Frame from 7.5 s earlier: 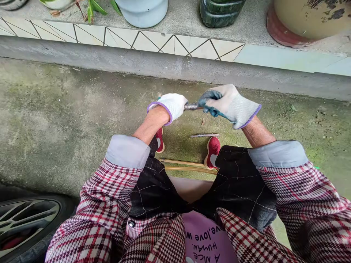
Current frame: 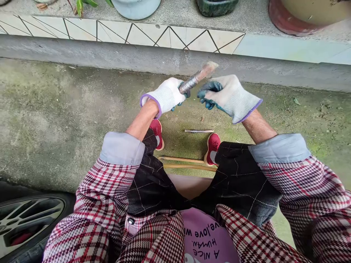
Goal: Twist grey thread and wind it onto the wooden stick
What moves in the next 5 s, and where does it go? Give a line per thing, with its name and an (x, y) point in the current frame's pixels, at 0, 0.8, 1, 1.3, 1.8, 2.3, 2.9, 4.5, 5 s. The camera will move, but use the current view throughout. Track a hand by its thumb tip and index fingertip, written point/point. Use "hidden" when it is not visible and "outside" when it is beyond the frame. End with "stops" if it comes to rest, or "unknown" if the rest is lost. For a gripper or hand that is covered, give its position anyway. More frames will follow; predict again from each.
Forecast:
thick wooden stick wound with grey thread: (186, 86) (188, 82) (187, 91) (186, 102) (189, 83) (194, 102) (199, 90) (186, 91) (179, 63)
left hand: (186, 100)/(187, 98) (194, 96)/(196, 94) unknown
right hand: (202, 96)/(201, 98) (201, 91)/(205, 93) (196, 98)/(199, 101) (203, 92)/(208, 94) (200, 100)/(198, 102) (213, 90)/(211, 92) (205, 87)/(209, 86) (198, 105)/(195, 105) (208, 85)/(202, 83)

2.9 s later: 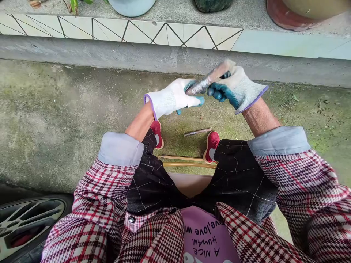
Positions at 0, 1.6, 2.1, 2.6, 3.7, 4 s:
thick wooden stick wound with grey thread: (197, 88) (184, 89) (177, 61) (189, 57) (200, 68) (203, 68)
left hand: (199, 102)/(200, 99) (183, 96)/(184, 92) (186, 62)/(182, 53) (196, 54)/(187, 50) (200, 60)/(194, 66) (198, 59)/(196, 66)
right hand: (203, 84)/(207, 84) (196, 103)/(194, 103) (207, 83)/(200, 80) unknown

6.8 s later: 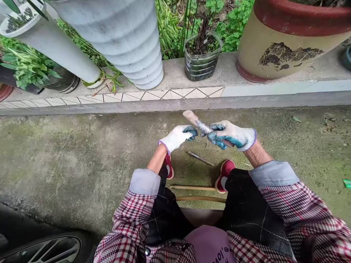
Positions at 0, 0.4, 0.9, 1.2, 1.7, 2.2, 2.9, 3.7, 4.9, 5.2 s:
thick wooden stick wound with grey thread: (206, 130) (203, 133) (205, 139) (206, 133) (207, 125) (202, 133) (198, 126) (206, 128) (206, 133) (209, 117)
left hand: (195, 135)/(195, 135) (194, 138)/(195, 140) (194, 137)/(196, 137) (191, 139)/(193, 141) (194, 134)/(198, 133) (196, 129)/(195, 124) (192, 119)/(190, 121) (195, 130)/(195, 130) (193, 138)/(196, 139) (196, 137)/(198, 137)
right hand: (206, 139)/(205, 138) (208, 139)/(210, 139) (205, 147)/(204, 144) unknown

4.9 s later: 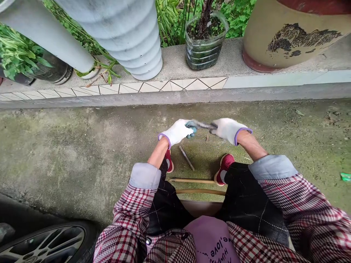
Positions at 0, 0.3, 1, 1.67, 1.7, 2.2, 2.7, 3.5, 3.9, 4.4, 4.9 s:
thick wooden stick wound with grey thread: (207, 126) (211, 109) (209, 116) (206, 129) (208, 125) (203, 145) (214, 111) (212, 112) (203, 145) (210, 115) (209, 120)
right hand: (212, 133)/(214, 132) (208, 119)/(208, 119) (207, 124)/(211, 124) (211, 135)/(213, 135) (211, 132)/(213, 132) (210, 151)/(212, 149) (210, 119)/(212, 119) (211, 121)/(212, 121) (211, 149)/(213, 148) (207, 125)/(208, 124) unknown

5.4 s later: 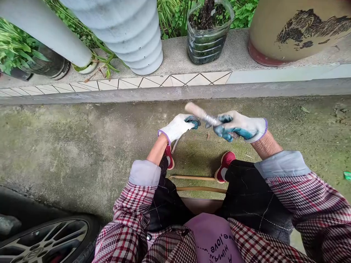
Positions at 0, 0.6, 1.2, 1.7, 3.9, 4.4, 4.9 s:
thick wooden stick wound with grey thread: (212, 121) (211, 115) (208, 127) (206, 138) hidden hidden (203, 174)
left hand: (196, 125)/(197, 126) (195, 126)/(199, 125) (194, 130)/(195, 132) (194, 127)/(197, 128) (190, 173)/(189, 170) (194, 171)/(197, 164) (187, 162)/(185, 162)
right hand: (212, 134)/(208, 130) (211, 123)/(215, 123) unknown

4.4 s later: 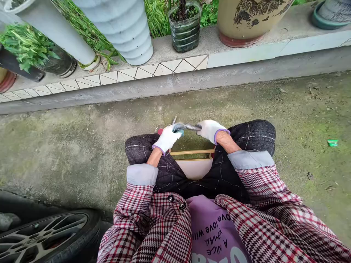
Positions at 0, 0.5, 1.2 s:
thick wooden stick wound with grey thread: hidden (189, 128) (187, 118)
left hand: (182, 133)/(185, 129) (177, 127)/(175, 127) (177, 129)/(177, 128)

